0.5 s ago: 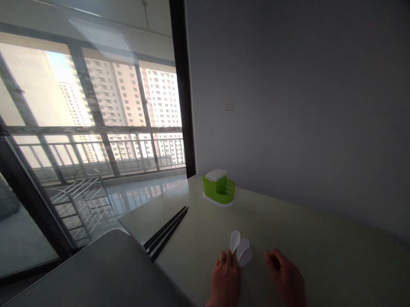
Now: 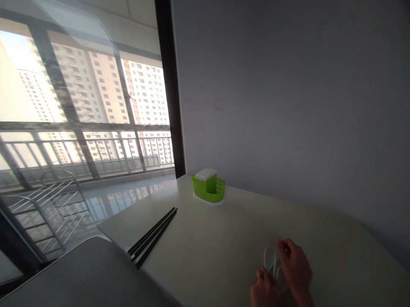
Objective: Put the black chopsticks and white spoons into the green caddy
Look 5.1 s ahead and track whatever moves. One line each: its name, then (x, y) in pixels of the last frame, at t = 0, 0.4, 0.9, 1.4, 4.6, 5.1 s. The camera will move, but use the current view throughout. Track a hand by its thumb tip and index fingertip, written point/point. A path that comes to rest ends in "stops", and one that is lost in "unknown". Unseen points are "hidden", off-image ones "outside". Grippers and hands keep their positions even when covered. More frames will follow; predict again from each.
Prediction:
green plastic caddy: (209, 188) (209, 188) (209, 188) (209, 188) (236, 200) (263, 214)
white spoon: (268, 263) hidden hidden hidden (278, 266) (278, 266)
white spoon: (276, 270) hidden hidden hidden (289, 275) (289, 275)
white spoon: (282, 279) hidden hidden hidden (298, 286) (298, 286)
right hand: (279, 240)/(281, 248) (274, 248)/(274, 251) (256, 255)/(253, 250) (255, 261)/(251, 259) (251, 266)/(245, 256) (252, 268)/(243, 259)

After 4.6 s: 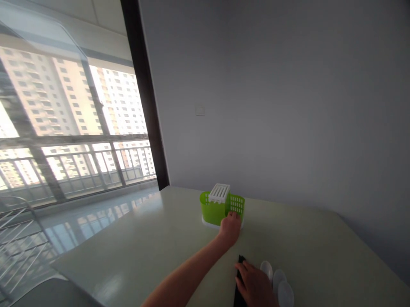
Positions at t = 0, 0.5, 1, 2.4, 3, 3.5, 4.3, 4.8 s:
green plastic caddy: (222, 208) (250, 219) (253, 220) (254, 223) stops
pair of black chopsticks: hidden hidden hidden (221, 253) (230, 252) (220, 197) (243, 194) (243, 197)
left hand: (235, 222)/(237, 220) (273, 239)/(271, 235) (269, 242)/(272, 234) (210, 265)/(214, 265) (228, 261)/(236, 259) (221, 197)/(225, 194) (241, 200)/(242, 200) (233, 207)/(234, 200)
right hand: (242, 278)/(235, 267) (243, 280)/(234, 272) (245, 276)/(237, 270) (244, 270)/(241, 275) (231, 279)/(231, 286) (238, 268)/(232, 264) (236, 273)/(231, 272) (241, 265)/(236, 262)

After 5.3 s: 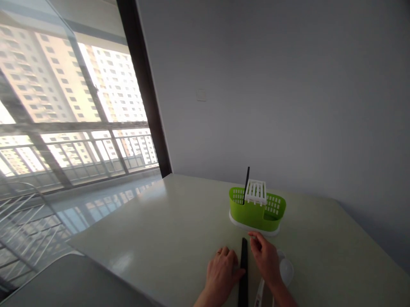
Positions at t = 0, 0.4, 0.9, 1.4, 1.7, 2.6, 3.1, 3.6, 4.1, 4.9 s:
pair of black chopsticks: (242, 273) (228, 246) (224, 240) (234, 244) (233, 245) (226, 188) (241, 184) stops
pair of black chopsticks: (246, 273) (246, 273) (246, 273) (246, 273) (246, 273) (246, 273) (246, 273) (246, 273) (246, 273) (203, 259)
left hand: (241, 275)/(237, 265) (219, 255)/(222, 254) (216, 248)/(219, 245) (232, 241)/(238, 238) (231, 245)/(235, 244) (226, 188)/(226, 188) (243, 183)/(242, 182) (245, 185)/(244, 183) (237, 233)/(235, 232) (221, 244)/(225, 246)
right hand: (252, 238)/(249, 235) (249, 241)/(245, 238) (242, 248)/(239, 247) (233, 256)/(235, 261) (234, 258)/(235, 260) (240, 250)/(235, 243) (243, 250)/(237, 247) (241, 251)/(235, 249) (255, 236)/(252, 233) (250, 237)/(247, 235)

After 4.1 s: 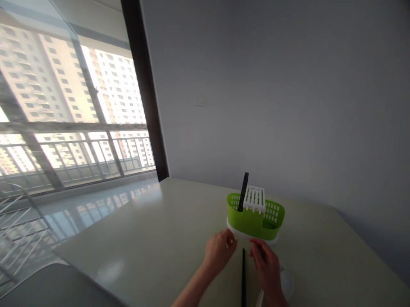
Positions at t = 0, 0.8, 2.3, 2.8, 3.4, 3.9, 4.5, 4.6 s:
pair of black chopsticks: (243, 278) (199, 268) (232, 187) (238, 191) stops
left hand: (234, 241)/(233, 240) (217, 252)/(221, 254) (233, 181)/(234, 180) (239, 185)/(239, 184) (239, 188)/(239, 187) (239, 188)/(241, 186) (250, 239)/(250, 237) (258, 251)/(257, 247)
right hand: (253, 244)/(250, 242) (248, 245)/(245, 243) (237, 256)/(234, 250) (237, 260)/(232, 260) (236, 260)/(232, 262) unknown

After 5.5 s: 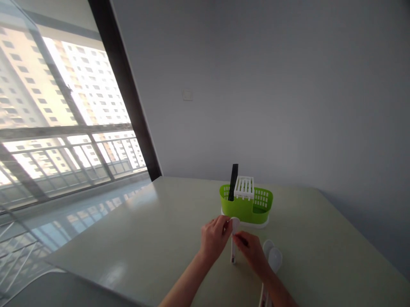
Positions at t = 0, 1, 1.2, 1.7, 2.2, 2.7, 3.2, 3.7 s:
white spoon: (234, 236) (225, 181) (226, 184) stops
white spoon: (266, 260) (266, 260) (266, 260) (266, 260) (266, 260) (247, 245) (232, 243) (220, 206)
left hand: (229, 222)/(229, 224) (223, 179)/(222, 180) (223, 182)/(222, 183) (222, 186)/(221, 183) (252, 240)/(255, 238) (240, 223)/(240, 225) (226, 226)/(228, 225) (217, 196)/(217, 196)
right hand: (234, 237)/(232, 240) (234, 238)/(232, 235) (234, 238)/(232, 236) (234, 238)/(233, 243) (237, 242)/(237, 247) (242, 233)/(242, 235) (229, 240)/(235, 249) (236, 235)/(232, 234)

